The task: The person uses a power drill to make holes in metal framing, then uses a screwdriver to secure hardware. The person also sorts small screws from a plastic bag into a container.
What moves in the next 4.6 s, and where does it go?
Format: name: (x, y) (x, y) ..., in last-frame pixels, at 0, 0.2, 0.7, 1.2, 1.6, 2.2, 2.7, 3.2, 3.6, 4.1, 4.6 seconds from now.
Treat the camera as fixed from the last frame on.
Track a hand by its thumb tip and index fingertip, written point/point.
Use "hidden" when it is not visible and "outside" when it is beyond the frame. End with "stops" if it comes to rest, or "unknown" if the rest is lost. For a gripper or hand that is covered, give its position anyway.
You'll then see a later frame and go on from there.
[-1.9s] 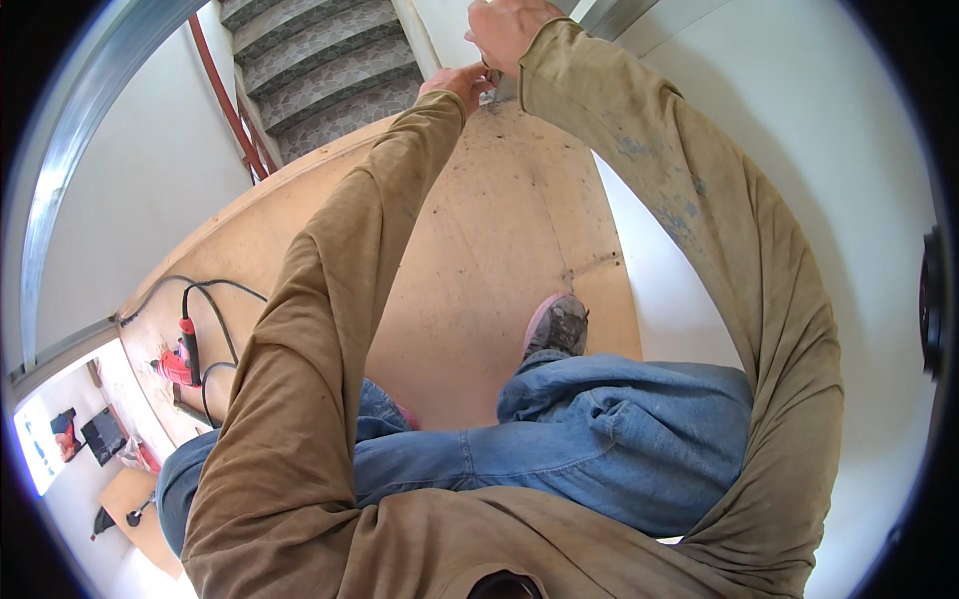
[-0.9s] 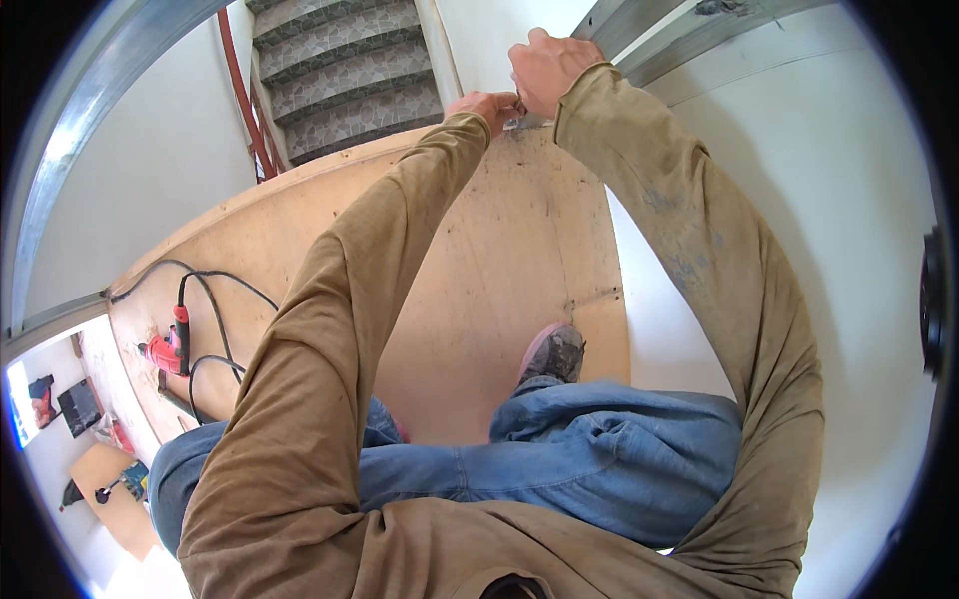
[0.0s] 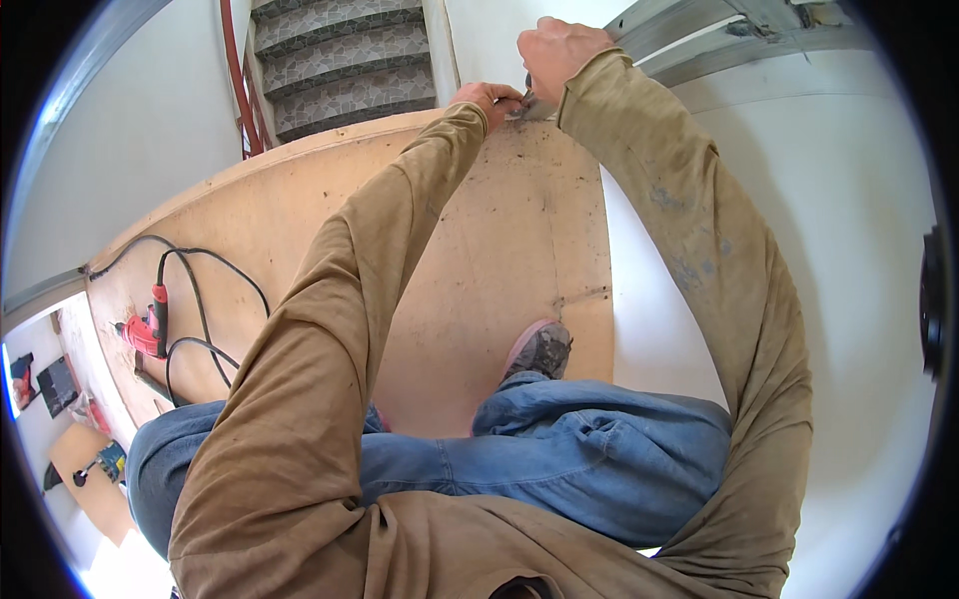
red and black corded power drill: (147, 331) (147, 331) (147, 331) (147, 331) (147, 331) (147, 331) (147, 331) (147, 331) (147, 331) (147, 331) (168, 325)
screwdriver with black and orange handle: (529, 84) (522, 80) (517, 76) (507, 78) (507, 82) (505, 79) (504, 79) (543, 124) (498, 244) (502, 272) (494, 304)
left hand: (517, 105)/(519, 101) (517, 105)/(521, 101) (519, 110)/(524, 104) (518, 113)/(523, 107) (511, 110)/(521, 106) (523, 109)/(526, 104) (522, 108)/(526, 103) (513, 96)/(510, 92) (462, 197)/(464, 195) (147, 267)/(153, 256) (151, 317)/(153, 323)
right hand: (539, 67)/(544, 57) (532, 62)/(543, 53) (559, 73)/(563, 65) (542, 72)/(562, 64) (549, 75)/(556, 66) (545, 72)/(556, 61) (544, 78)/(550, 56) (557, 125)/(561, 97) (511, 240)/(507, 227) (520, 254)/(520, 246) (530, 220)/(532, 215)

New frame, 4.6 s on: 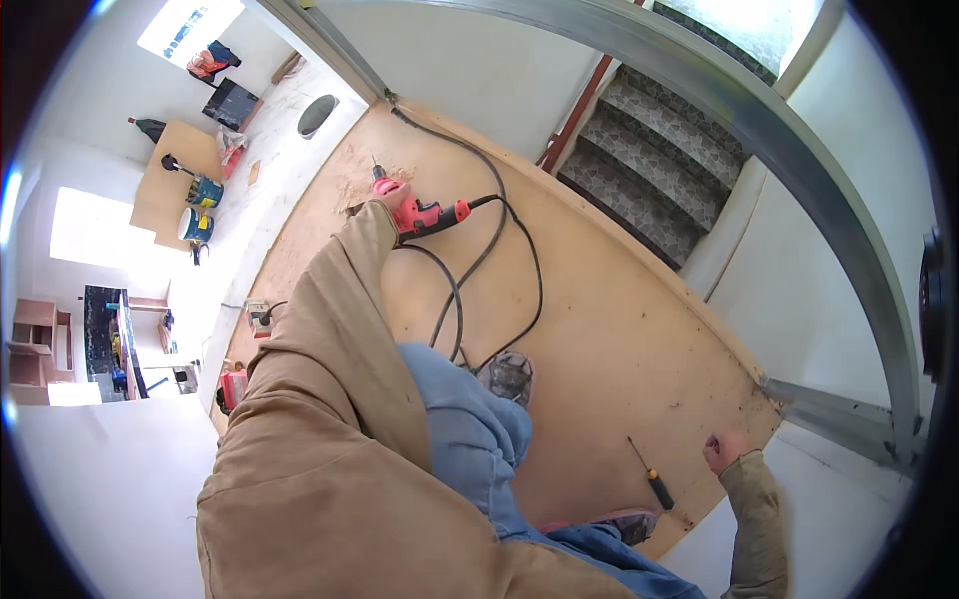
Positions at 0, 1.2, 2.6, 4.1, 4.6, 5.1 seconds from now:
red and black corded power drill: (414, 214) (803, 389) (814, 415) (811, 410) (816, 411) (806, 416)
left hand: (406, 192)/(401, 195) (825, 340)/(804, 347) (844, 364)/(832, 369) (841, 360)/(831, 367) (845, 358)/(832, 368) (822, 396)/(831, 388)
right hand: (707, 450)/(709, 448) (782, 427)/(795, 406) (809, 423)/(813, 418) (806, 419)/(802, 431) (807, 415)/(805, 419) (796, 422)/(793, 432)

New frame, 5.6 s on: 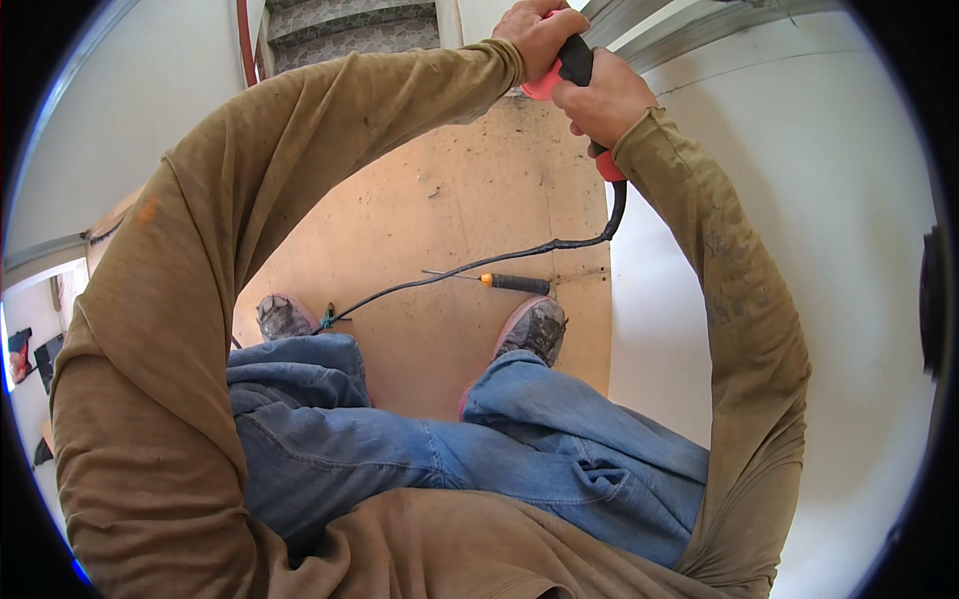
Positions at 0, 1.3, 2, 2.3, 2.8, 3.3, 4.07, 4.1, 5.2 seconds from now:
red and black corded power drill: (560, 70) (552, 37) (544, 38) (548, 33) (537, 25) (539, 34) (519, 43) (518, 43) (549, 78)
left hand: (578, 26)/(573, 33) outside outside outside outside outside outside/(517, 3) outside/(518, 4) (565, 22)/(560, 33)
right hand: (546, 79)/(574, 88) (558, 32)/(570, 46) (551, 24)/(562, 40) (545, 9)/(547, 22) (542, 2)/(539, 17) (547, 24)/(552, 38) (516, 44)/(536, 34) (518, 49)/(537, 35) (549, 88)/(572, 61)

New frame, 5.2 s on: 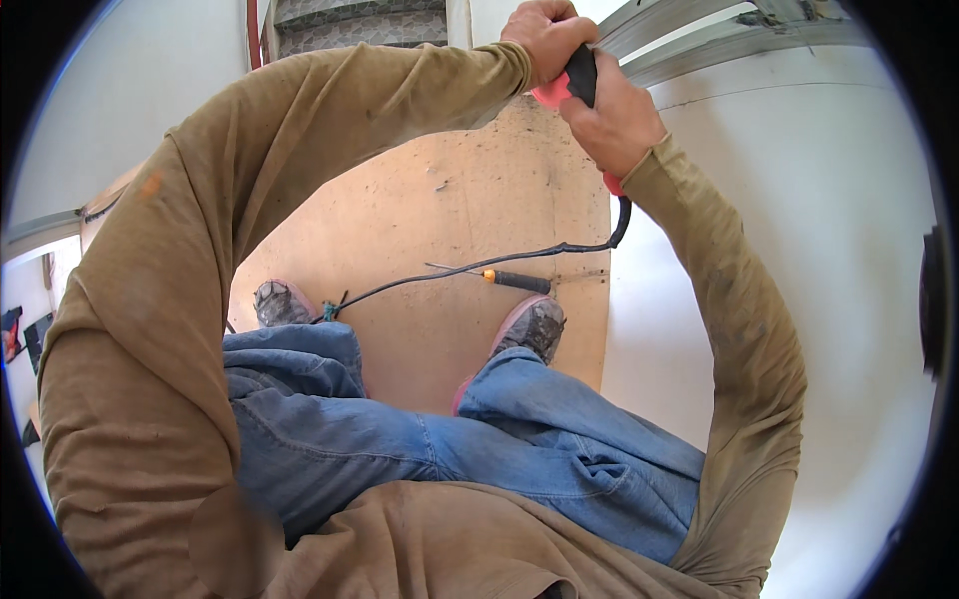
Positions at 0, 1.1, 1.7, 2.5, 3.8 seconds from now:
red and black corded power drill: (569, 82) (602, 64) (692, 96) (668, 96) (665, 103)
left hand: (591, 29)/(583, 39) (622, 1)/(616, 15) outside/(545, 7) (428, 21)/(430, 21) (412, 26)/(419, 19)
right hand: (570, 92)/(594, 67) (603, 80)/(613, 81) (685, 119)/(684, 108) (653, 113)/(657, 107) (651, 123)/(658, 118)

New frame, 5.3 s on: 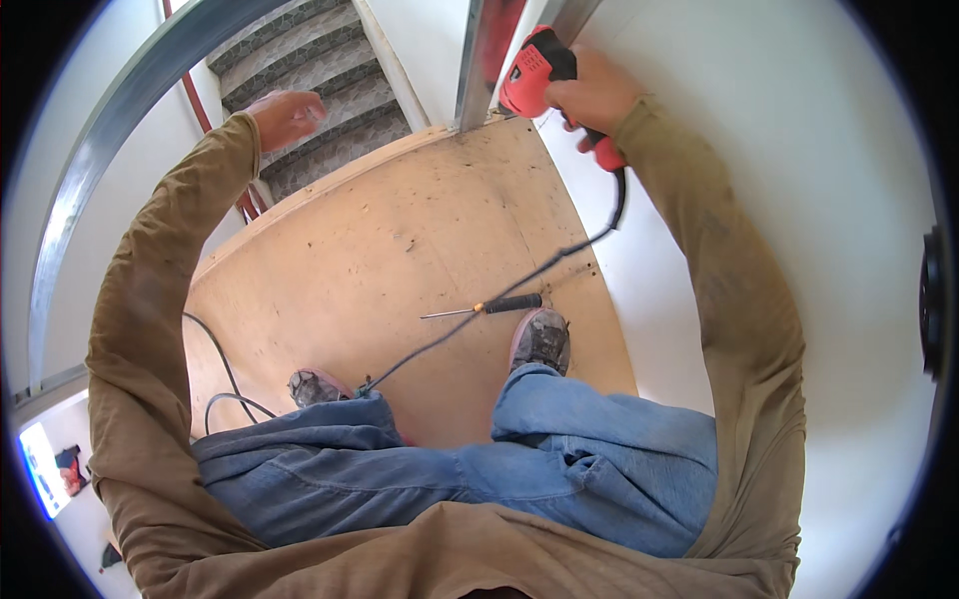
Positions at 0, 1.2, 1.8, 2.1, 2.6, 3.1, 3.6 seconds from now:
red and black corded power drill: (541, 75) (138, 377) (172, 374) (176, 357) stops
screwdriver with black and orange handle: (481, 307) (481, 307) (481, 307) (481, 307) (486, 299) (468, 119) (463, 132)
left hand: (315, 122)/(321, 113) (135, 359)/(147, 360) (164, 379)/(161, 388) (210, 299)/(209, 299) (403, 235)/(403, 228) (425, 153)/(430, 146) (425, 151)/(429, 141)
right hand: (556, 95)/(563, 84) (382, 239)/(360, 218) (521, 209)/(512, 190) (523, 252)/(529, 242) (525, 287)/(519, 276) (506, 116)/(515, 103) (498, 123)/(506, 111)

